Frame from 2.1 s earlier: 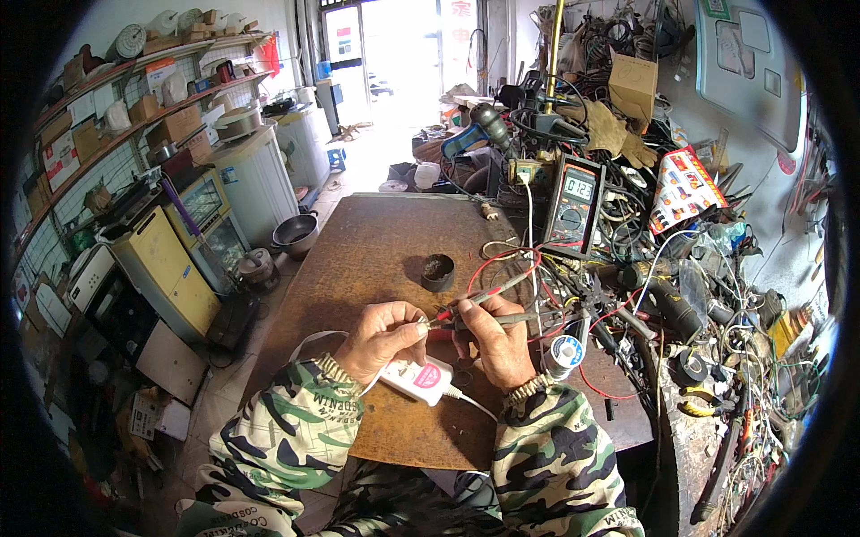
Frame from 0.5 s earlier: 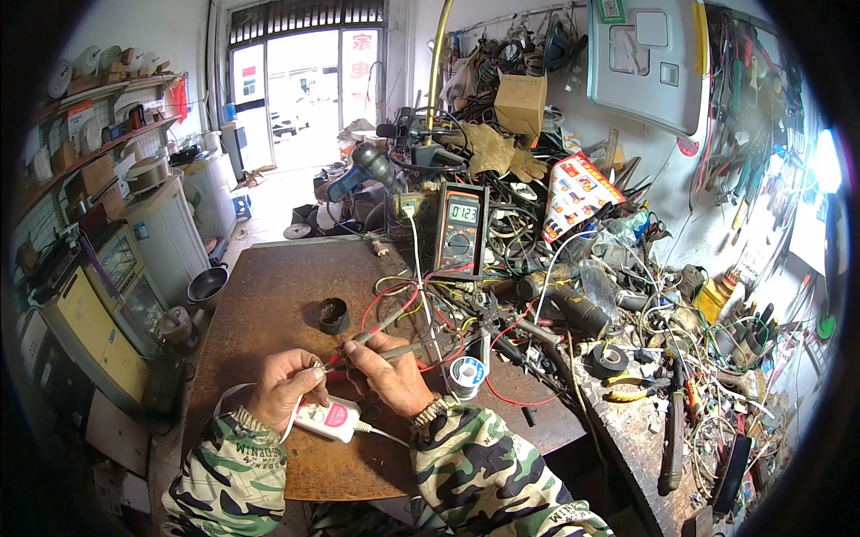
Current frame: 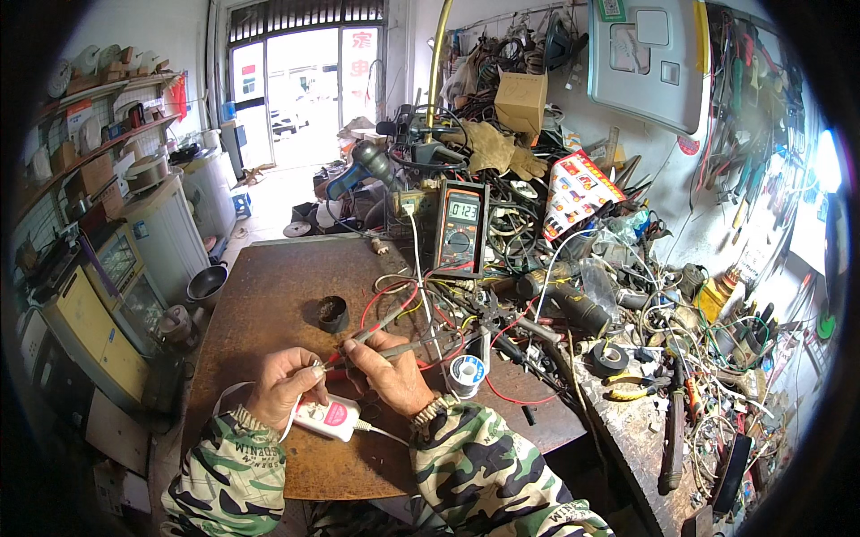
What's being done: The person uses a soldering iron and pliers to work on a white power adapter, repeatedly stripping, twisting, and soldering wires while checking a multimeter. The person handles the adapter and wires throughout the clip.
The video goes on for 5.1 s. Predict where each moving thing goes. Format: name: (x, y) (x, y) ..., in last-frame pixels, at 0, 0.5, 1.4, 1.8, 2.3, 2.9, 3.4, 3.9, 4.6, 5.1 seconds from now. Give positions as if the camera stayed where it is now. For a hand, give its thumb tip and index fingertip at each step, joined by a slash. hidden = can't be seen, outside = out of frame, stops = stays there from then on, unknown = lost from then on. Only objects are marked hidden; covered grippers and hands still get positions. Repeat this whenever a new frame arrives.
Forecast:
red and black multimeter probes: (372, 344) (376, 345) (376, 344) (373, 341) (380, 340) (383, 332) (393, 333) (400, 338) (467, 243) (460, 247)
left hand: (316, 369)/(320, 373) (324, 370)/(327, 372) (323, 371)/(327, 373) (321, 369)/(325, 371) (327, 370)/(330, 372) (321, 374)/(322, 375) (326, 372)/(333, 374) (323, 372)/(326, 372) (328, 384)/(333, 383) (329, 388)/(333, 384)
right hand: (350, 342)/(348, 357) (358, 343)/(353, 353) (356, 342)/(353, 355) (354, 342)/(351, 355) (359, 341)/(356, 353) (368, 328)/(361, 343) (373, 325)/(366, 342) (379, 343)/(376, 347) (470, 244)/(479, 246) (467, 244)/(471, 247)

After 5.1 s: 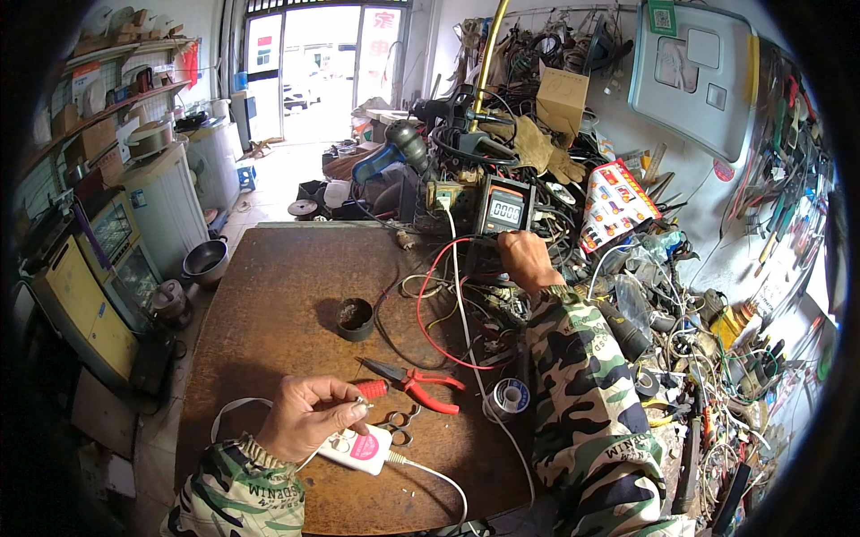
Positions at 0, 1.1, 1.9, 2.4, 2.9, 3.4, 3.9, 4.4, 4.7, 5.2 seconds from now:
red and black multimeter probes: (497, 250) (477, 393) (471, 418) (474, 416) (460, 419) (469, 334) (428, 354) (423, 359) stops
left hand: (358, 412)/(362, 406) (344, 400)/(345, 398) (365, 392)/(369, 390) (364, 391)/(372, 388) (363, 392)/(366, 393) (365, 391)/(368, 391) (358, 393)/(362, 390) stops
right hand: (506, 247)/(509, 251) (455, 422)/(461, 436) (442, 438)/(442, 434) (444, 439)/(444, 433) (433, 438)/(431, 429) (445, 324)/(427, 331) (408, 354)/(400, 363) (402, 362)/(388, 367) stops

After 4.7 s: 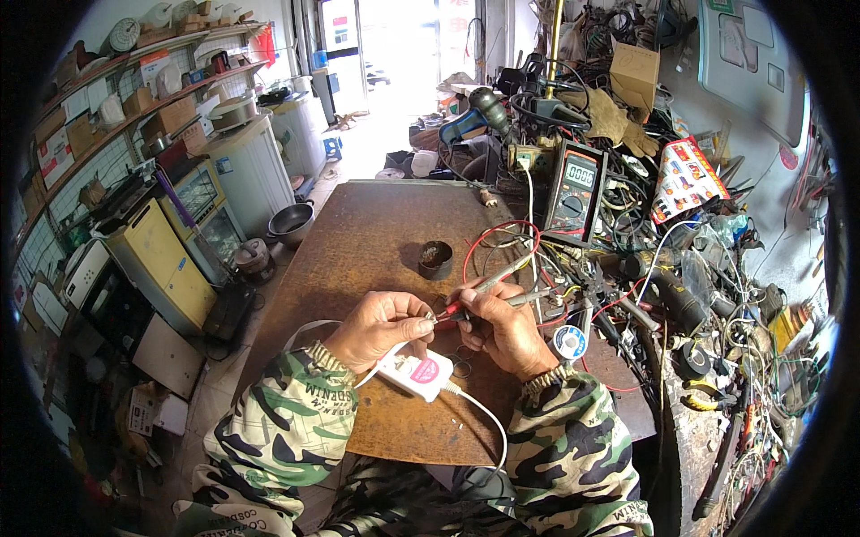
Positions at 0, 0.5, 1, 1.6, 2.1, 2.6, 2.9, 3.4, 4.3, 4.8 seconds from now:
right hand: (469, 294)/(456, 300) (468, 295)/(456, 303) (469, 294)/(458, 301) (468, 292)/(459, 302) (469, 295)/(455, 304) (468, 296)/(456, 303) (469, 297)/(455, 304) (467, 296)/(455, 305) (462, 296)/(464, 324) (459, 294)/(462, 323)

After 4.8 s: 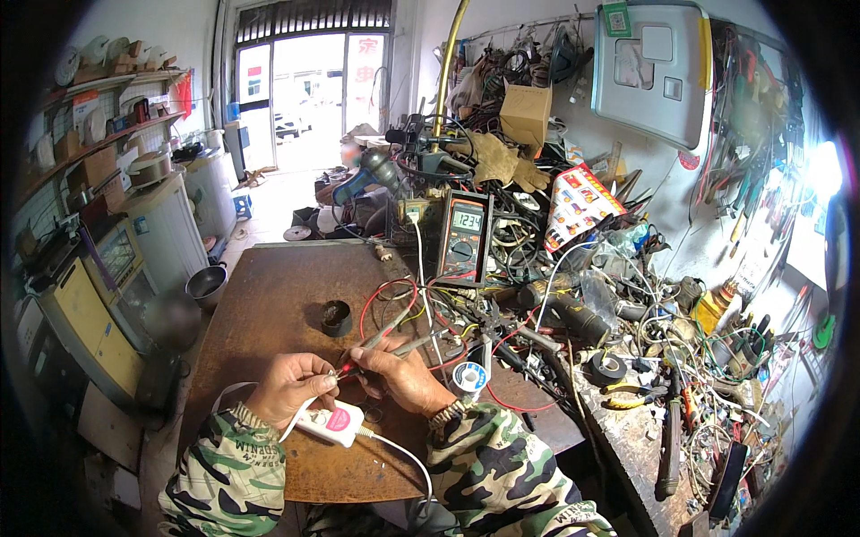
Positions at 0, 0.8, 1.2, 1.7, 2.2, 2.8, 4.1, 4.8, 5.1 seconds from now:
red and black multimeter probes: (379, 348) (386, 346) (383, 350) (384, 348) (385, 348) (387, 347) (394, 339) (391, 342) (389, 345)
right hand: (359, 348)/(366, 374) (367, 350)/(362, 364) (360, 350)/(370, 375) (362, 349)/(375, 376) (366, 348)/(360, 360) (370, 348)/(362, 357) (378, 338)/(369, 349) (375, 340)/(368, 352) (371, 344)/(365, 355)

